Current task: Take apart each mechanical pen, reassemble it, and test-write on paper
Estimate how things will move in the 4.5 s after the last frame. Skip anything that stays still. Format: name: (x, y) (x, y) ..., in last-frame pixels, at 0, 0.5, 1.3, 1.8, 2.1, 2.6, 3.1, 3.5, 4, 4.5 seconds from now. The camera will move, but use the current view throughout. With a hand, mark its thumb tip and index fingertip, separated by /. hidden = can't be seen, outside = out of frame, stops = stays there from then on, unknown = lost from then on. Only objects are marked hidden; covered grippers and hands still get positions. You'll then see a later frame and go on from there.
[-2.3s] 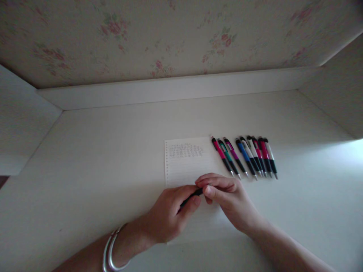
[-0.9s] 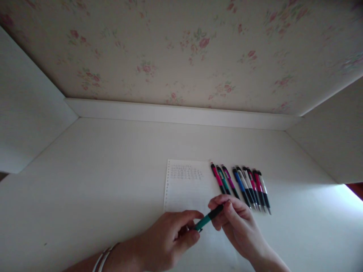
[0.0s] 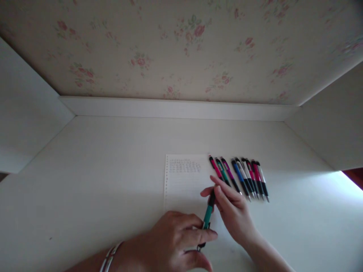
teal pen with black grip: (208, 215) (209, 204) (224, 173) (224, 173) (223, 173) (234, 183) (204, 206) (199, 212) (198, 207) (206, 167)
left hand: outside/(216, 237) outside/(220, 245) (209, 252)/(208, 237) (208, 248)/(207, 236) (208, 250)/(207, 237) (208, 250)/(208, 237) (211, 267)/(204, 233) (209, 254)/(198, 230) (201, 254)/(200, 233) (198, 226)/(197, 222)
right hand: (214, 188)/(207, 178) (200, 188)/(200, 181) (207, 166)/(205, 172) (207, 165)/(207, 173) (207, 165)/(207, 173) (213, 167)/(210, 168) (191, 181)/(198, 193) (188, 184)/(193, 198) (188, 189)/(190, 189) (208, 168)/(212, 151)

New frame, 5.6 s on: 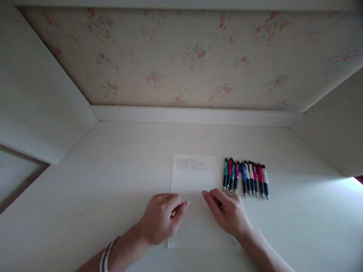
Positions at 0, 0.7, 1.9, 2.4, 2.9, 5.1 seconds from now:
bunch of colored pens: (248, 178) (248, 178) (248, 178) (248, 178) hidden (139, 140)
right hand: (204, 193)/(209, 205) (196, 193)/(206, 207) (197, 193)/(205, 207) (199, 191)/(205, 205) unknown

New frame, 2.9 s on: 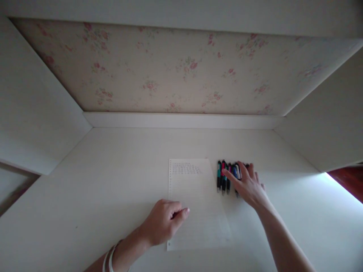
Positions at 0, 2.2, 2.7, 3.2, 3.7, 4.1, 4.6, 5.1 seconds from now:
bunch of colored pens: hidden (136, 146) (134, 148) (132, 153) (135, 153) stops

